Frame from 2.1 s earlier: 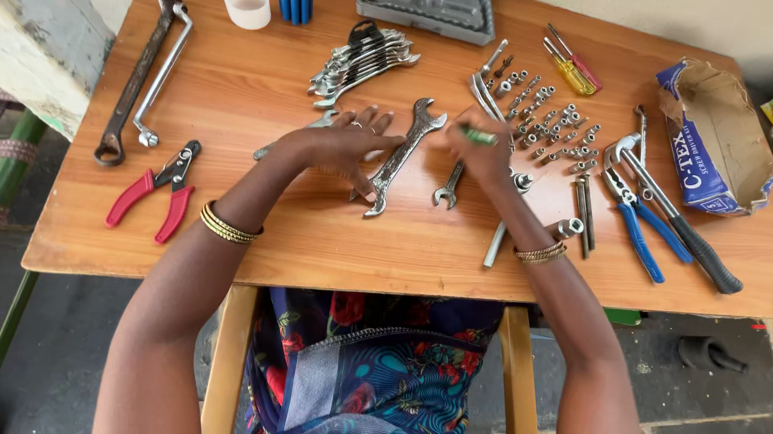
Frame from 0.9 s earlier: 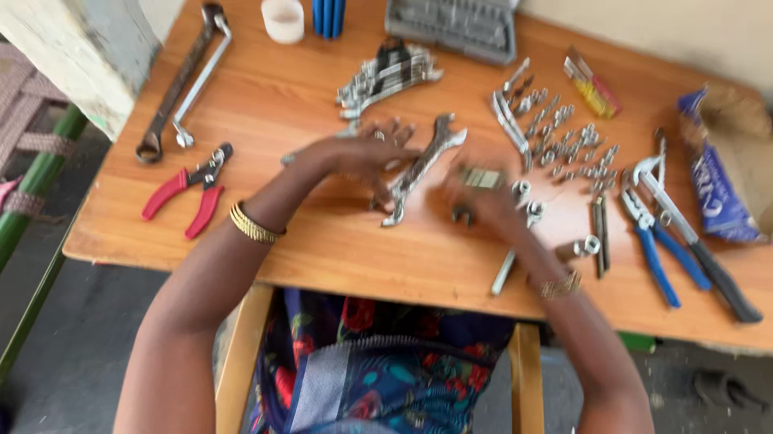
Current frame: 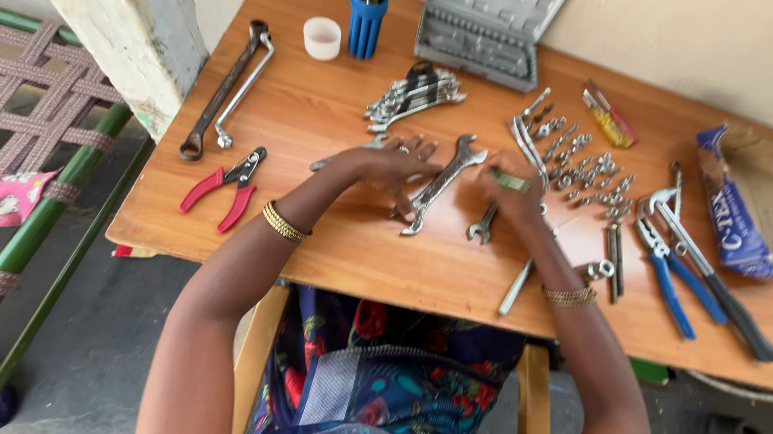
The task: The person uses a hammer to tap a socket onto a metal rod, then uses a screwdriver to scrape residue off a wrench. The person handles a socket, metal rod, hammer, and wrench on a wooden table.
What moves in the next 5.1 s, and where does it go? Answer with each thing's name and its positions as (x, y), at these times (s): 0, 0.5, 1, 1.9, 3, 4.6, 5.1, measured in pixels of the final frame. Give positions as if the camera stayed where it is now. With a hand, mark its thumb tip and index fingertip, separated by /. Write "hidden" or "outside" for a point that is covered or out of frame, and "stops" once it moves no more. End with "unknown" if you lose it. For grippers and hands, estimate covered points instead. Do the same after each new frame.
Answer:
green-handled screwdriver: (505, 180) (559, 179) (534, 185) (535, 181) (502, 194) hidden hidden
large silver double open-ended wrench: (441, 183) (432, 187) (438, 183) (433, 184) (424, 188) (428, 212) (428, 212)
left hand: (404, 225)/(442, 168) (432, 208)/(422, 181) (427, 209)/(418, 198) (415, 201)/(409, 191) (414, 200)/(411, 186) outside outside
right hand: (469, 188)/(473, 192) (537, 162)/(535, 163) (517, 167)/(517, 168) (522, 163)/(523, 167) (476, 186)/(473, 181) unknown

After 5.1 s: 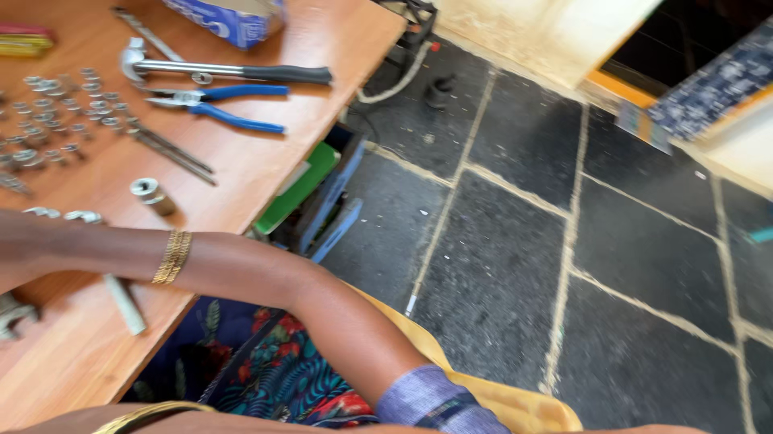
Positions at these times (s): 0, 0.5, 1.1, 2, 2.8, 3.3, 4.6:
green-handled screwdriver: hidden (22, 263) (14, 244) (16, 238) outside outside outside
large silver double open-ended wrench: outside outside outside outside outside (1, 320) (3, 329)
left hand: (287, 415)/(325, 320) outside/(167, 339) outside/(72, 370) (10, 374)/outside (18, 377)/outside (25, 378)/outside (30, 417)/outside
right hand: (3, 275)/outside (5, 273)/outside outside outside/(5, 275) outside outside outside

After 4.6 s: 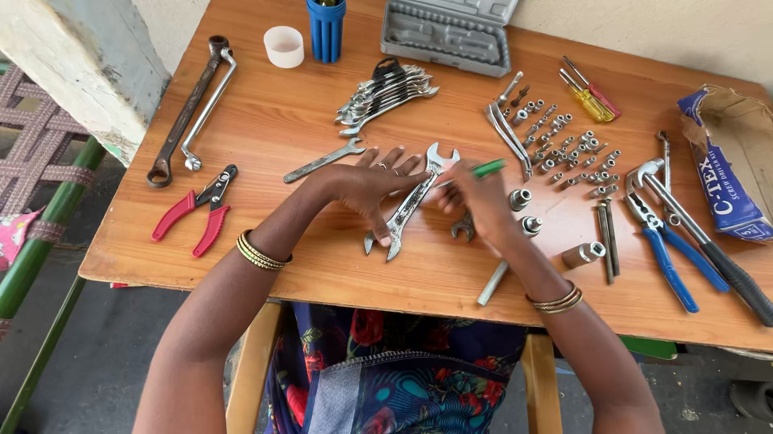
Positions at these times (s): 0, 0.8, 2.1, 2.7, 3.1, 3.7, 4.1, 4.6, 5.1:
green-handled screwdriver: (478, 171) (482, 183) (502, 165) (495, 174) (481, 183) (473, 189) (481, 182) (512, 169) (520, 150)
right hand: (451, 165)/(441, 182) (458, 178)/(446, 187) (474, 155)/(462, 169) (472, 162)/(454, 176) (446, 181)/(438, 194) (440, 183)/(437, 210) (448, 174)/(442, 199) (489, 147)/(479, 166) (512, 130)/(492, 157)

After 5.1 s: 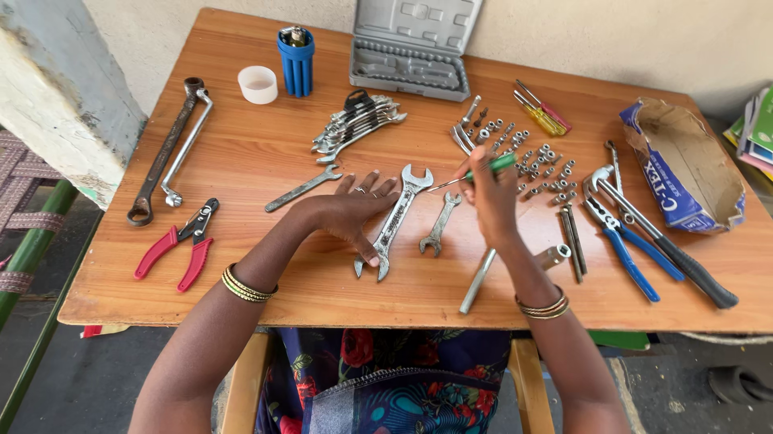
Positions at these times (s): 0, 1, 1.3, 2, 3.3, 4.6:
green-handled screwdriver: (487, 169) (466, 150) (478, 150) (441, 180) (445, 171) (465, 154)
small double open-ended wrench: (441, 224) (441, 224) (441, 224) (441, 224) (439, 237) (420, 260)
right hand: (478, 152)/(462, 177) (442, 144)/(442, 169) (458, 141)/(454, 171) (419, 184)/(418, 205) (421, 172)/(421, 188) (440, 152)/(441, 179)

